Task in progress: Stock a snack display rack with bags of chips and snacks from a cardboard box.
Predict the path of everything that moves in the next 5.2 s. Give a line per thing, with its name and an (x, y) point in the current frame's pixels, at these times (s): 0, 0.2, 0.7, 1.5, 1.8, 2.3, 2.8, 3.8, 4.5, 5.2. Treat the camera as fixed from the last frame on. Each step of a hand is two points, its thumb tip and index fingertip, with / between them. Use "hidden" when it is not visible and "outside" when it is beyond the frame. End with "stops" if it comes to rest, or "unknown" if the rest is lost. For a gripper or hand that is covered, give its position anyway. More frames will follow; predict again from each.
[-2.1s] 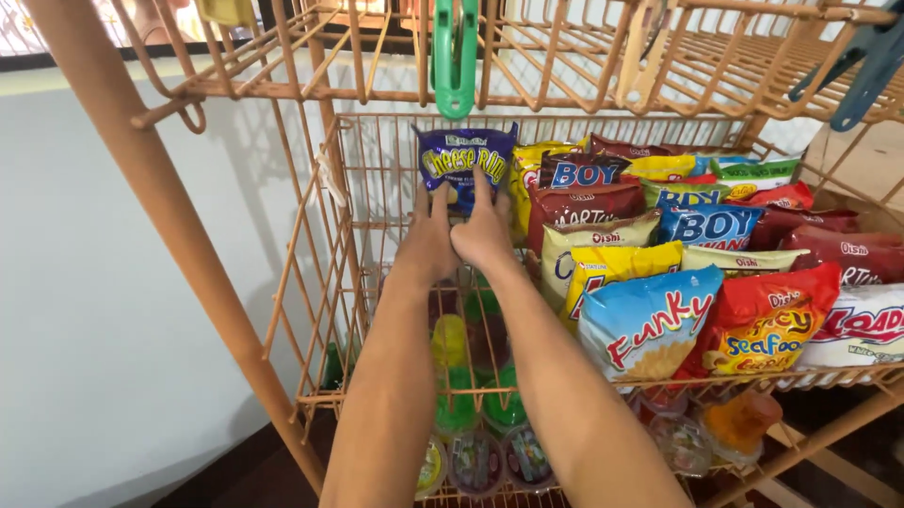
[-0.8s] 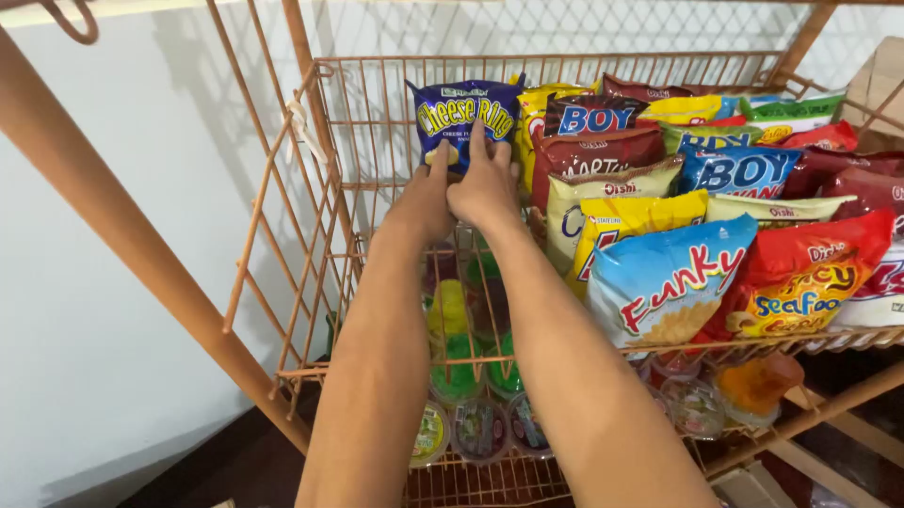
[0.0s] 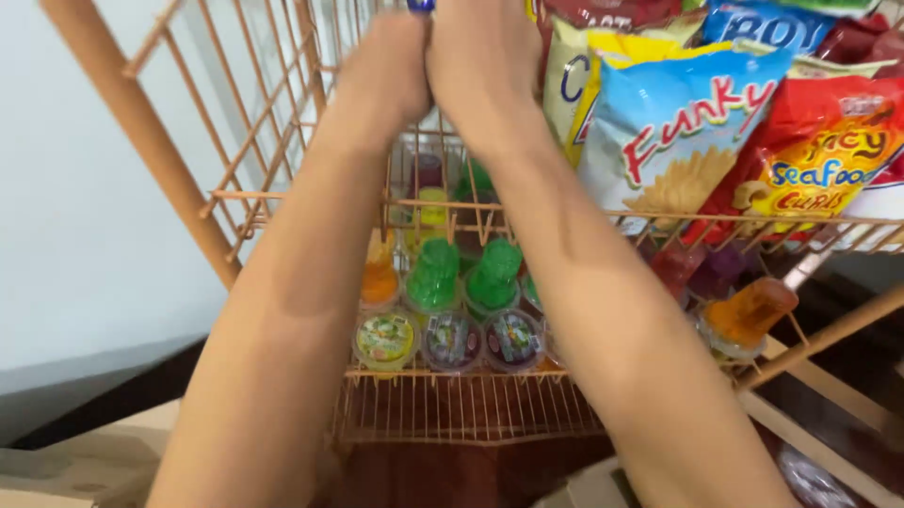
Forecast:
gold Crispy Patata bag: hidden hidden outside outside outside outside (790, 499) hidden outside outside
left hand: (432, 64)/(431, 56) (460, 100)/(454, 85) (645, 481)/(663, 468) outside outside outside (751, 476)/(716, 427) outside (450, 30)/outside (440, 43)/outside
right hand: (451, 32)/outside (499, 163)/(474, 102) outside/(776, 494) outside outside outside outside/(784, 491) (616, 68)/outside (446, 21)/outside (455, 72)/(449, 9)

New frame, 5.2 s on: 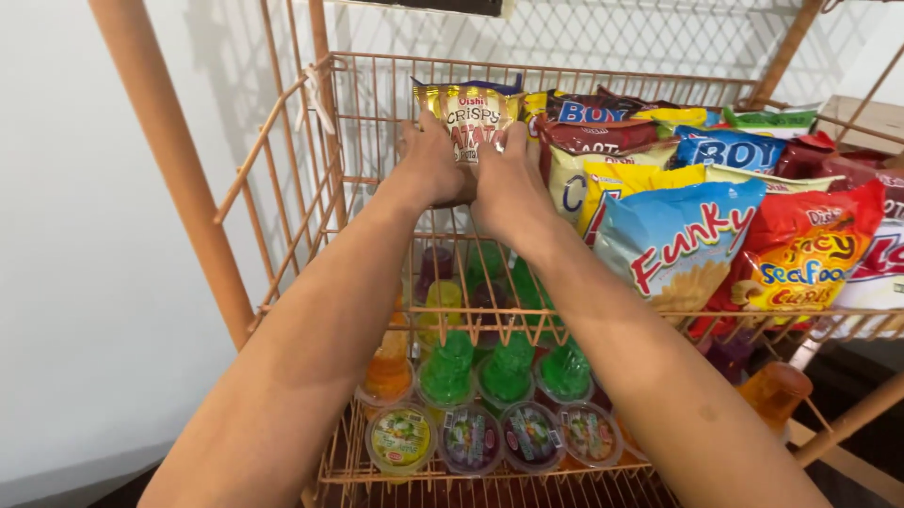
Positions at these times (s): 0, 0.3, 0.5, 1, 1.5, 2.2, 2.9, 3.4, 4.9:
gold Crispy Patata bag: (469, 130) (473, 128) (482, 129) (484, 123) (530, 134) stops
left hand: (471, 174)/(420, 112) (451, 172)/(440, 152) (460, 208)/(466, 161) (454, 209)/(459, 194) (538, 204)/(541, 171) outside outside outside (743, 497)/(680, 429)
right hand: (488, 201)/(483, 155) (488, 207)/(480, 154) (490, 214)/(479, 158) (498, 220)/(477, 156) (588, 242)/(571, 162) outside outside outside outside/(833, 449)

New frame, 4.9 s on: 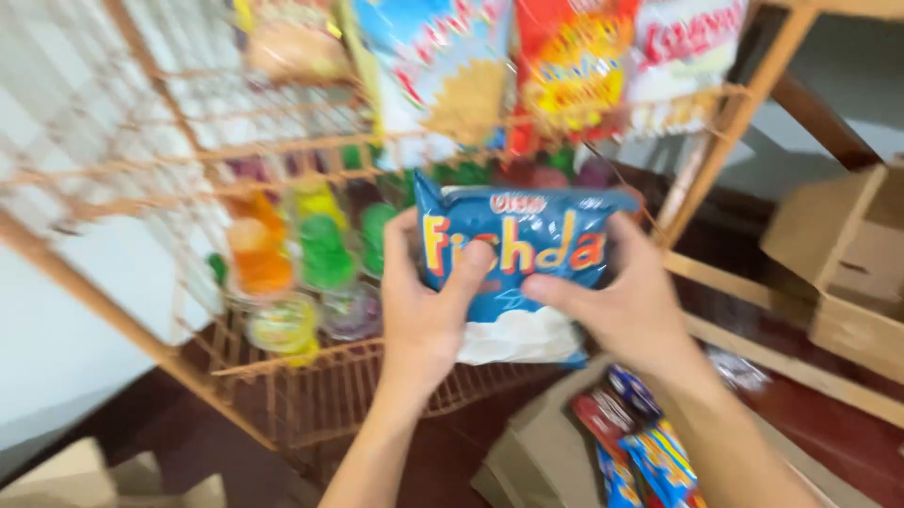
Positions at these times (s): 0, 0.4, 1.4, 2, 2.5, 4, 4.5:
teal Fishda bag: (511, 268) (198, 50) (239, 23) (279, 35) (285, 39) hidden hidden
left hand: (487, 249)/(459, 224) (312, 111)/(143, 46) (274, 71)/outside (307, 88)/(258, 29) (309, 93)/(299, 85) (610, 469)/(605, 452) outside
right hand: (530, 284)/(554, 215) (379, 98)/(463, 24) (302, 107)/outside (324, 98)/(344, 24) (326, 127)/(337, 67) (676, 460)/(669, 446) outside

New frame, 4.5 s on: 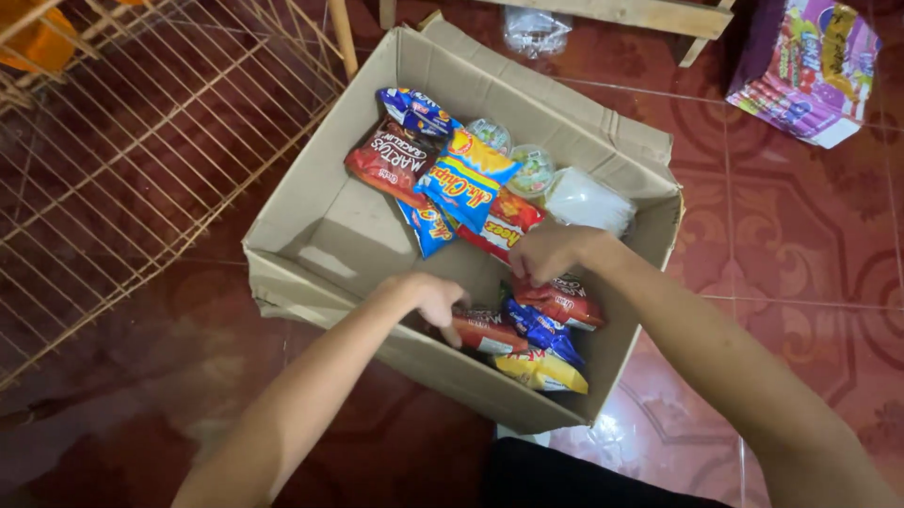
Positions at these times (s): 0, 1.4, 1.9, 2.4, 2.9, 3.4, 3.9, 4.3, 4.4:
dark red Marty's Cracklin' bag: (480, 330) (196, 156) hidden hidden hidden hidden hidden hidden hidden
left hand: (456, 346)/(460, 307) (159, 148)/(113, 91) unknown
right hand: (536, 286)/(526, 278) (245, 144)/(233, 85) unknown

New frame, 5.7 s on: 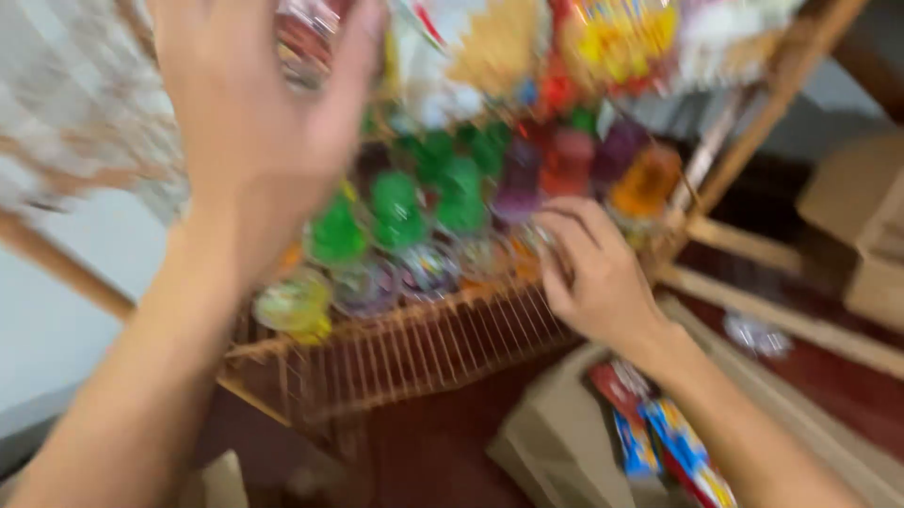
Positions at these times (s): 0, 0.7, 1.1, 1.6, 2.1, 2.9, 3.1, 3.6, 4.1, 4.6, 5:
red Cheez-It bag: (706, 487) (706, 487) (706, 487) (688, 484) (689, 447) (582, 222) (493, 149) outside outside (328, 21) (338, 9)
right hand: (545, 248)/(539, 215) (648, 425)/(639, 413) (722, 507)/(718, 498) outside (682, 471)/(675, 436) (574, 243)/(585, 185) (506, 176)/(533, 98) outside (337, 61)/outside (363, 79)/outside (373, 72)/outside

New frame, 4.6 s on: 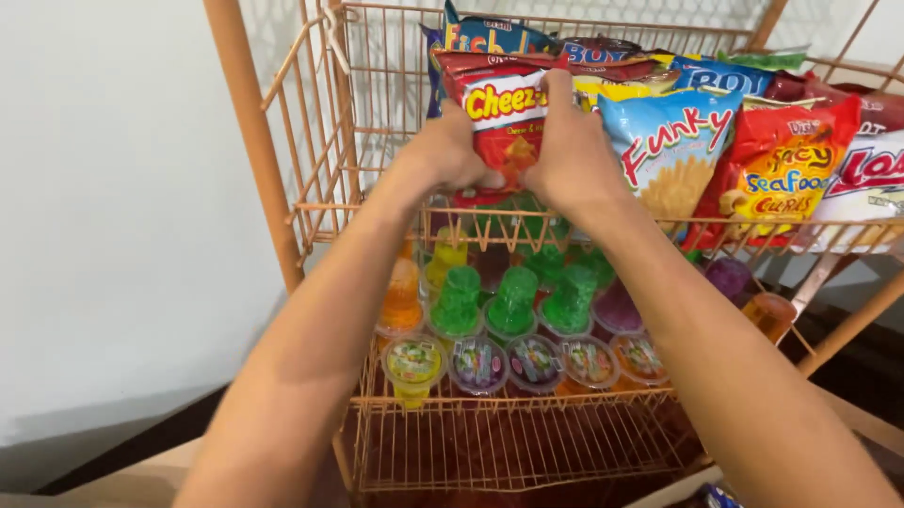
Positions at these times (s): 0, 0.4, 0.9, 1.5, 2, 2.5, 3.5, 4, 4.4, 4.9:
red Cheez-It bag: (506, 127) (514, 120) (534, 120) (612, 204) stops
blue Fish Crackers bag: outside outside outside outside outside outside outside outside (800, 448) (715, 319)
left hand: (499, 181)/(446, 110) (505, 174)/(438, 95) (523, 151)/(423, 69) (626, 372)/(633, 356) outside outside outside (750, 481)/(709, 457) (742, 418)/(695, 363) (656, 278)/(587, 226)
right hand: (527, 170)/(549, 82) (534, 166)/(556, 78) (552, 173)/(552, 149) (685, 354)/(676, 337) (755, 487)/(740, 466) outside outside (781, 475)/(763, 481) (791, 402)/(767, 401) (689, 319)/(784, 277)

